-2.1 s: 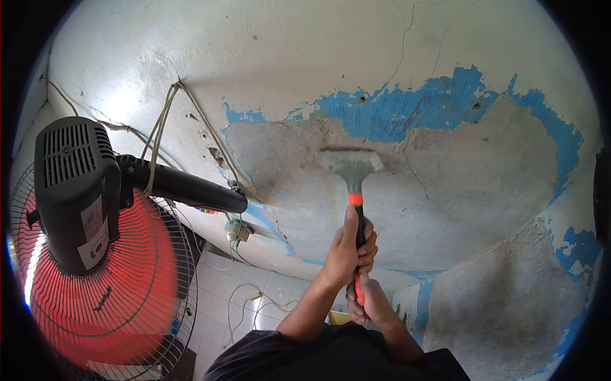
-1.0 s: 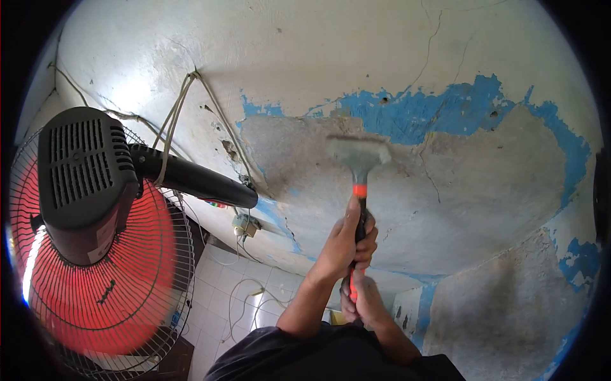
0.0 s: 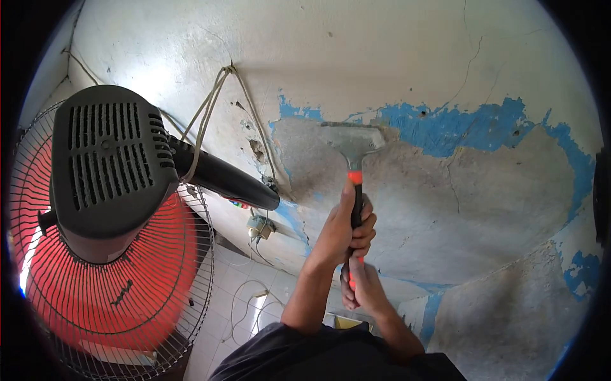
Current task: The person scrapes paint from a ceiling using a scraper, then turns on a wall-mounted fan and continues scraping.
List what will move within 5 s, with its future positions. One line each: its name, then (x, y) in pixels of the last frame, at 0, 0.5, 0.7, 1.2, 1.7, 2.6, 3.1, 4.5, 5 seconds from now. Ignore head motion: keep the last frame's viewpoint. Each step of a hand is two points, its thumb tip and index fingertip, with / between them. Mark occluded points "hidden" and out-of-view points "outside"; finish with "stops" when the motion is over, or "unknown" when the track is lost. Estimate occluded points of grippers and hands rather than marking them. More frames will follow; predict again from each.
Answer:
paint scraper with black and orange handle: (355, 178) (349, 185) (352, 162) (334, 184) (329, 171) (316, 176) (311, 167) (301, 178) (301, 169)
left hand: (342, 187)/(359, 221) (339, 188)/(356, 220) (339, 165)/(359, 203) (323, 188)/(341, 222) (317, 175)/(335, 212) (306, 177)/(322, 213) (297, 170)/(315, 208) (288, 176)/(305, 212) (290, 171)/(308, 208)
right hand: (350, 261)/(345, 285) (347, 259)/(344, 281) (352, 245)/(345, 270) (333, 261)/(331, 284) (327, 250)/(326, 274) (318, 253)/(319, 277) (310, 248)/(310, 269) (301, 255)/(296, 274) (301, 253)/(298, 275)

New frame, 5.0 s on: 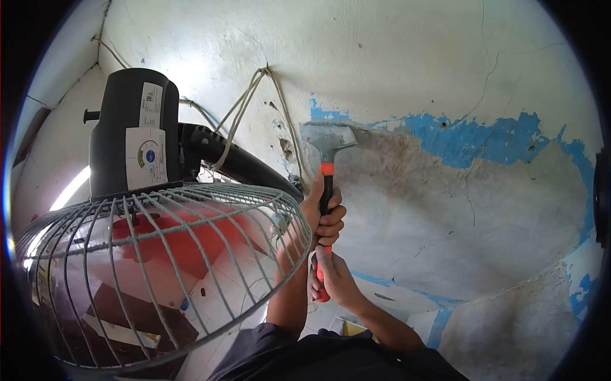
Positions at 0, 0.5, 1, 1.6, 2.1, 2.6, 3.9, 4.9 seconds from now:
paint scraper with black and orange handle: (327, 170) (330, 168) (335, 181) (325, 181) (322, 173) (320, 161) (320, 165) (327, 173)
left hand: (316, 170)/(330, 206) (322, 171)/(334, 207) (324, 179)/(338, 213) (314, 178)/(327, 211) (311, 174)/(323, 209) (309, 161)/(323, 197) (309, 168)/(322, 203) (316, 173)/(327, 211)
right hand: (320, 249)/(314, 270) (324, 251)/(318, 272) (329, 255)/(324, 274) (315, 250)/(313, 269) (312, 245)/(310, 264) (316, 236)/(315, 258) (314, 239)/(313, 261) (317, 247)/(316, 268)

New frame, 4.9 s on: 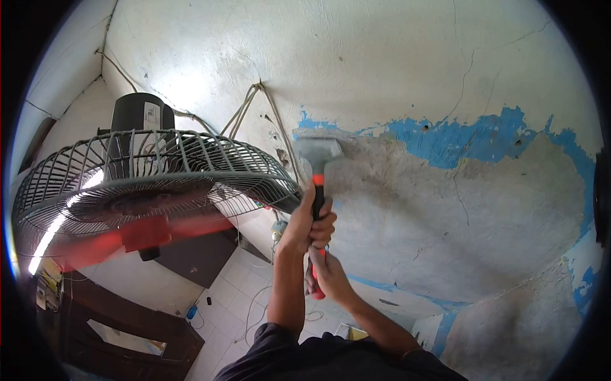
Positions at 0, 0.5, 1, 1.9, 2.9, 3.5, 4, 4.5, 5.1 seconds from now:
paint scraper with black and orange handle: (319, 180) (335, 186) (353, 184) (361, 185) (356, 189) (343, 177) (362, 199) (375, 199) (376, 201)
left hand: (308, 180)/(320, 215) (326, 185)/(338, 219) (341, 180)/(354, 217) (349, 185)/(361, 222) (344, 187)/(358, 224) (332, 179)/(345, 215) (352, 207)/(377, 221) (365, 216)/(387, 232) (365, 208)/(378, 236)
right hand: (312, 250)/(312, 270) (328, 255)/(327, 276) (343, 253)/(340, 272) (352, 256)/(348, 277) (348, 260)/(347, 284) (334, 251)/(334, 275) (373, 279)/(352, 286) (381, 278)/(360, 291) (375, 276)/(356, 297)

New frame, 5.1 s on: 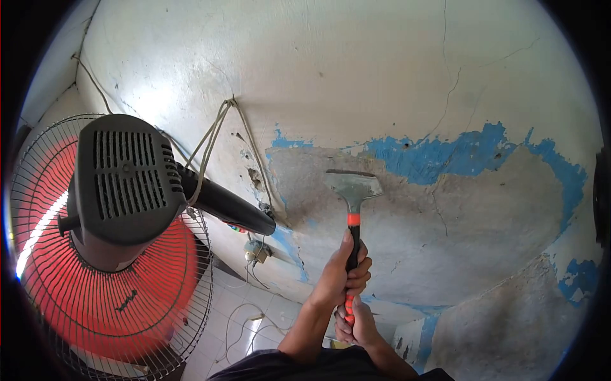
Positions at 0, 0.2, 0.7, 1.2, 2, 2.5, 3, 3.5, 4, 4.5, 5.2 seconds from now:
paint scraper with black and orange handle: (354, 220) (354, 213) (361, 209) (366, 209) (354, 204) (357, 212) (368, 217) (375, 223) (379, 220) (386, 223) (391, 211)
left hand: (345, 229)/(360, 256) (344, 222)/(359, 253) (352, 219)/(365, 254) (357, 219)/(364, 256) (342, 216)/(353, 252) (349, 214)/(358, 251) (360, 215)/(369, 254) (367, 228)/(373, 264) (371, 223)/(377, 261) (379, 225)/(384, 263) (382, 218)/(388, 258)
right hand: (358, 295)/(341, 316) (355, 291)/(340, 311) (335, 303)/(342, 314) (339, 301)/(345, 312) (331, 294)/(340, 307) (331, 300)/(337, 310) (336, 301)/(342, 313) (340, 307)/(348, 318) (344, 305)/(350, 318) (349, 309)/(355, 321) (355, 304)/(359, 315)

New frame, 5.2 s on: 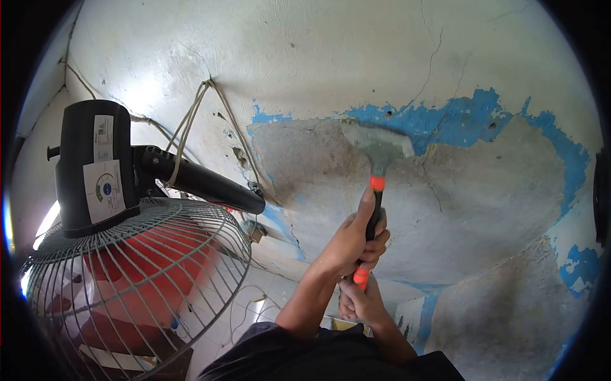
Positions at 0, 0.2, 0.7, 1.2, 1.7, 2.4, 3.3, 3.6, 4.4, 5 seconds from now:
paint scraper with black and orange handle: (377, 184) (369, 184) (358, 185) (352, 187) (352, 188) (368, 220) (386, 208) (392, 206) (401, 216) (405, 216)
left hand: (366, 191)/(374, 234) (357, 195)/(367, 236) (348, 192)/(357, 233) (343, 189)/(358, 229) (343, 194)/(362, 232) (360, 223)/(376, 254) (380, 225)/(400, 239) (387, 223)/(399, 244) (398, 229)/(405, 254) (402, 227)/(410, 254)
right hand: (344, 283)/(349, 294) (339, 283)/(346, 294) (332, 281)/(340, 293) (338, 278)/(346, 291) (349, 283)/(358, 293) (362, 290)/(364, 302) (387, 286)/(365, 298) (392, 286)/(370, 297) (400, 291)/(380, 302) (407, 289)/(384, 303)

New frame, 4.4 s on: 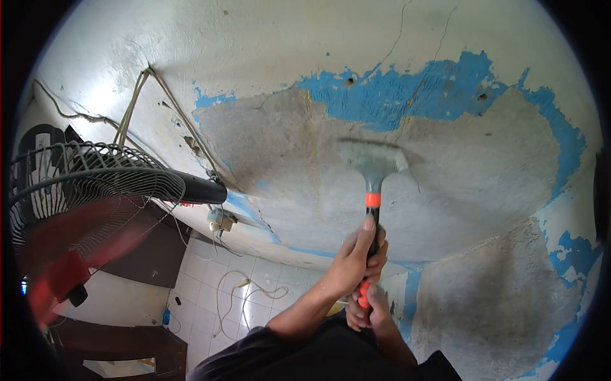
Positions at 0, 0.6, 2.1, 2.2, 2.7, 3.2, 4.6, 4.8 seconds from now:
paint scraper with black and orange handle: (373, 201) (378, 201) (384, 201) (385, 200) (397, 192) (393, 194) (409, 193) (402, 201)
left hand: (368, 218)/(378, 245) (374, 216)/(384, 245) (383, 213)/(394, 242) (385, 214)/(397, 244) (397, 205)/(406, 235) (392, 209)/(401, 241) (410, 210)/(416, 241) (400, 216)/(408, 246)
right hand: (376, 285)/(355, 296) (383, 283)/(360, 297) (390, 283)/(368, 299) (394, 281)/(372, 298) (401, 275)/(378, 290) (397, 277)/(374, 292) (409, 278)/(384, 290) (394, 295)/(374, 293)

